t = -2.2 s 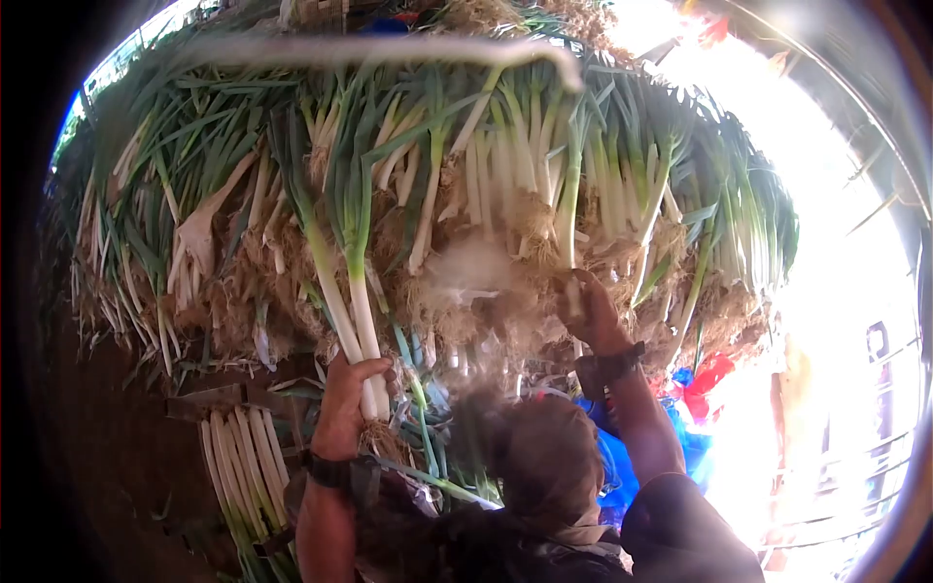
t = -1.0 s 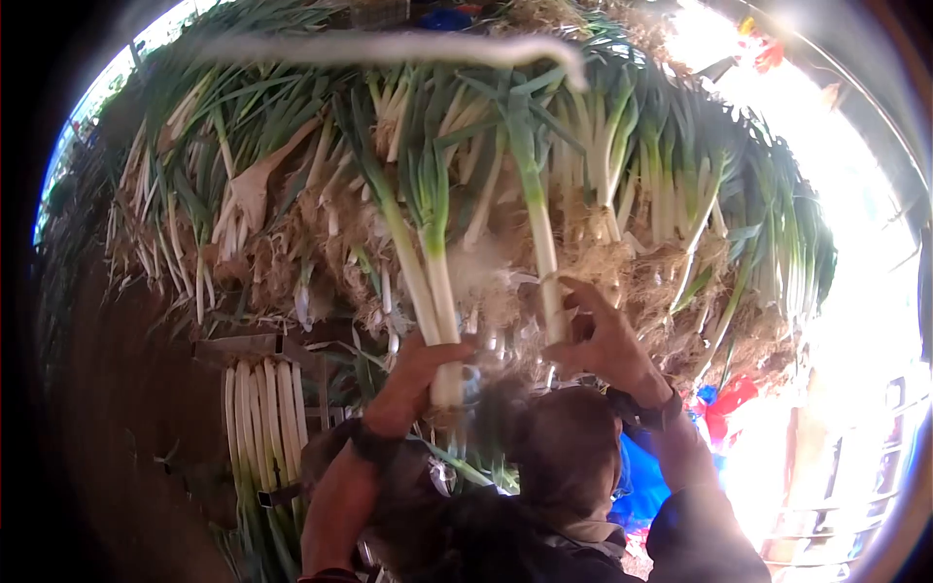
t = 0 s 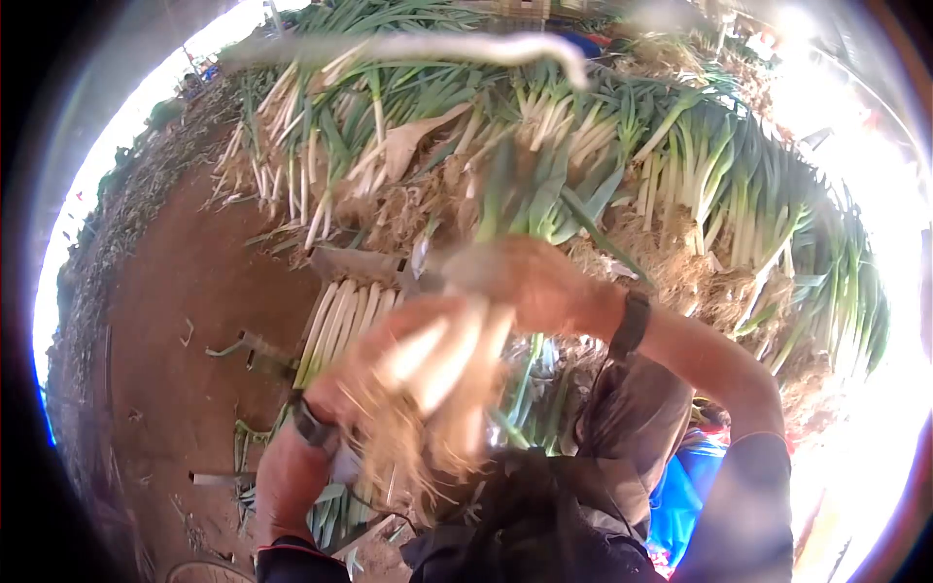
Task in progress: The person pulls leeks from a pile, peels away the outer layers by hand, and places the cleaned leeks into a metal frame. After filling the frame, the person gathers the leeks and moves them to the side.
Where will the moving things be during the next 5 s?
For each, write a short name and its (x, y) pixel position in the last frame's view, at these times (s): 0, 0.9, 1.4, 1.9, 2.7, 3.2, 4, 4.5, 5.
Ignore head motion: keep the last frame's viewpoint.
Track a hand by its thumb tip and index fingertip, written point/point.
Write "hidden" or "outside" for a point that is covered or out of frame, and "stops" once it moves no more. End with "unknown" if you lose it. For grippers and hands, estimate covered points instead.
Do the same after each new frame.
bunch of leeks: (493, 284) (521, 276) (555, 317) (547, 307) (573, 359) (282, 264) (226, 466) (311, 375) (305, 370)
left hand: (478, 323)/(498, 311) (538, 278)/(540, 270) (520, 281)/(519, 265) (564, 308)/(568, 296) (599, 374)/(598, 324) (270, 228)/(293, 184) (228, 467)/(225, 460) (300, 362)/(300, 360) (302, 386)/(283, 365)
right hand: (479, 286)/(447, 265) (508, 156)/(491, 142) (561, 198)/(535, 194) (555, 217)/(516, 207) (616, 295)/(527, 273) (541, 223)/(504, 164) (401, 291)/(400, 292) (335, 317)/(340, 322) (312, 308)/(335, 298)

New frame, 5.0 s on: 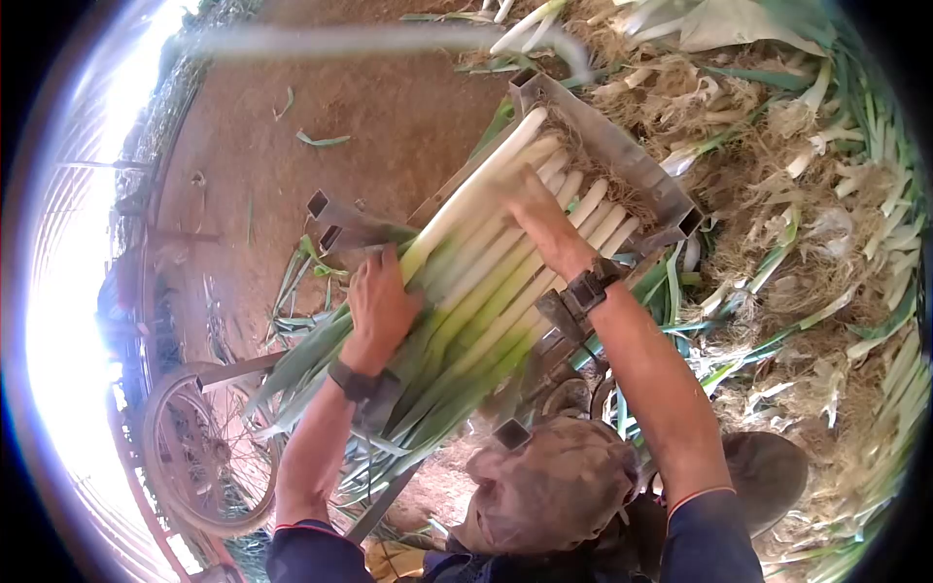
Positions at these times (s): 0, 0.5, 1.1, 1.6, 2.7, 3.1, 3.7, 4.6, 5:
bunch of leeks: (426, 262) (421, 260) (417, 263) (433, 245) stops
left hand: (409, 284)/(392, 240) (398, 281)/(392, 243) (414, 267)/(384, 254) (388, 321)/(360, 254) outside/(436, 555) outside (823, 472)/(838, 450) (867, 432)/(856, 403) (852, 451)/(860, 438)
right hand: (489, 180)/(528, 165) (473, 184)/(497, 163) (476, 164)/(523, 148) (567, 280)/(572, 249) (874, 337)/(866, 339) (899, 354)/(884, 351) (922, 324)/(919, 333) (868, 439)/(876, 427) (825, 491)/(840, 466)

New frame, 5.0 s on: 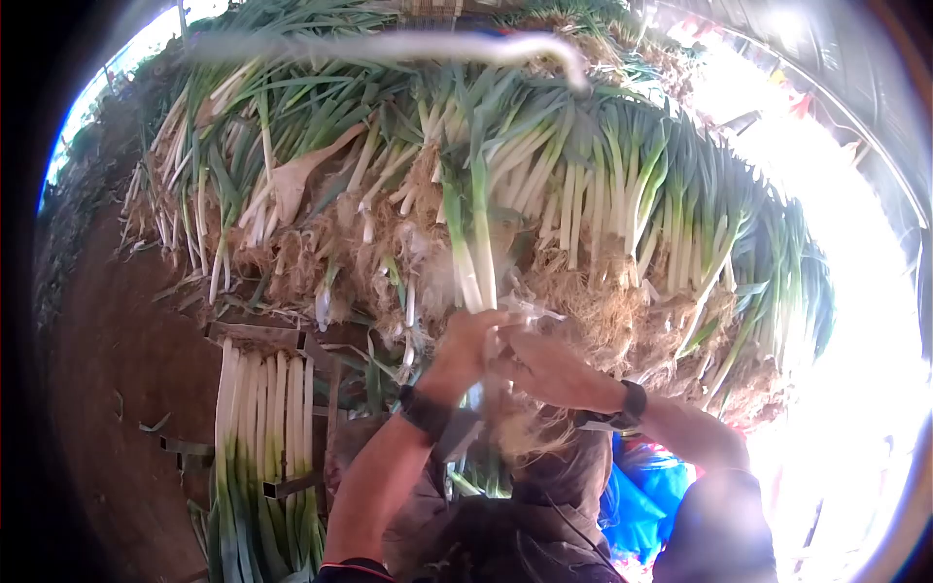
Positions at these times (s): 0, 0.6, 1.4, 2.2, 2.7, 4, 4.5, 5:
bunch of leeks: (469, 240) (459, 240) (421, 272) (386, 272) (423, 260) (448, 267) (452, 271) (454, 284)
left hand: (509, 325)/(515, 310) (474, 327)/(476, 298) (448, 319)/(461, 299) (408, 302)/(411, 294) (450, 304)/(449, 299) (462, 339)/(459, 324) (467, 341)/(461, 321) (479, 330)/(472, 321)
right hand: (503, 369)/(506, 343) (460, 408)/(468, 365) (486, 380)/(479, 323) (536, 527)/(516, 512) (461, 444)/(464, 434) (634, 205)/(641, 212) (562, 254)/(575, 251) (568, 292)/(558, 278)

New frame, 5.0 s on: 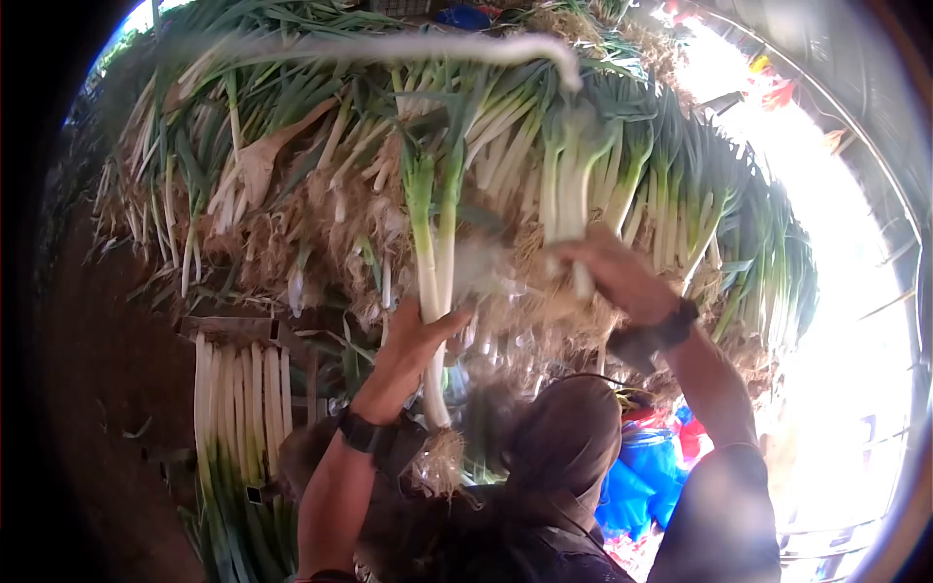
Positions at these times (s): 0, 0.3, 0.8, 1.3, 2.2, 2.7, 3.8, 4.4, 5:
bunch of leeks: (434, 262) (450, 306) (411, 444) (401, 491) (466, 416) (470, 458) hidden outside (200, 472)
left hand: (464, 311)/(454, 302) (486, 364)/(487, 346) (436, 526)/(427, 493) outside/(252, 477) (471, 451)/(468, 429) (467, 500)/(472, 452) unknown
right hand: (559, 269)/(548, 254) (459, 430)/(450, 419) (453, 474)/(402, 434) (395, 565)/(351, 517) (471, 435)/(457, 420) (488, 553)/(396, 491) unknown

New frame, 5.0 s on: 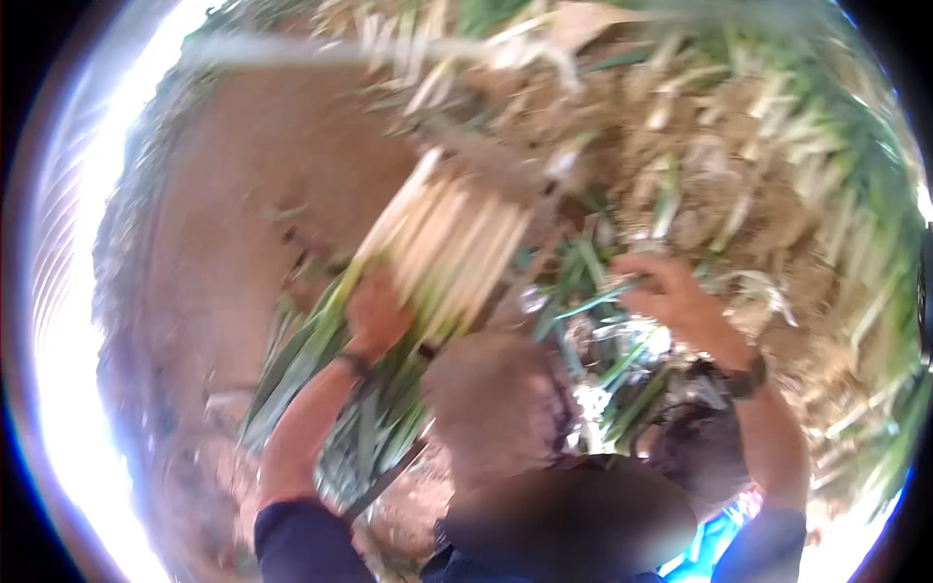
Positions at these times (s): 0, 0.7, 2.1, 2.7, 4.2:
bunch of leeks: (357, 284) (375, 284) (381, 268) stops
left hand: (409, 296)/(384, 254) (369, 354)/(369, 322) (780, 325)/(784, 307) (772, 331)/(780, 318) (762, 293)/(770, 276)
right hand: (622, 294)/(613, 264) (649, 283)/(648, 254) (865, 282)/(861, 280) (862, 262)/(862, 269) (806, 134)/(803, 123)

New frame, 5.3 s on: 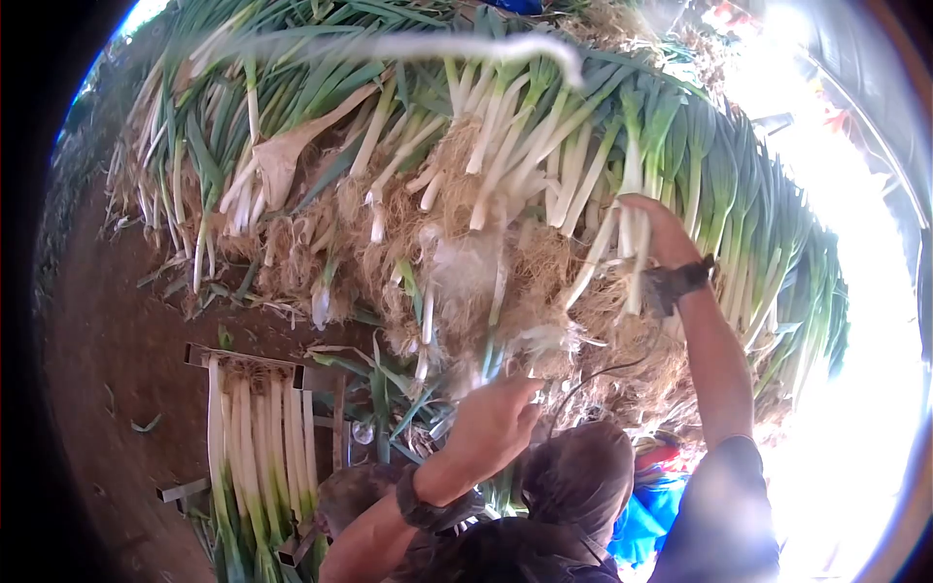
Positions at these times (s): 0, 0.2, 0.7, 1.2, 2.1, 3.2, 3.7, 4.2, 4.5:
bunch of leeks: (634, 189) (648, 190) (596, 174) (638, 251) outside (594, 540) (592, 541) (558, 489) (509, 475)
pale strip of leek skin: hidden hidden hidden hidden hidden (773, 531) (658, 570) (637, 577) hidden
left hand: (532, 401)/(536, 378) (534, 401)/(535, 379) (541, 410)/(541, 391) (534, 420)/(534, 403) outside (581, 506)/(579, 466) (577, 496)/(566, 478) (561, 485)/(539, 473) (527, 493)/(526, 433)
right hand: (625, 208)/(613, 196) (649, 188)/(634, 186) (567, 175)/(576, 179) (644, 264)/(614, 258) outside (745, 567)/(751, 518) outside/(650, 559) outside/(631, 571) unknown

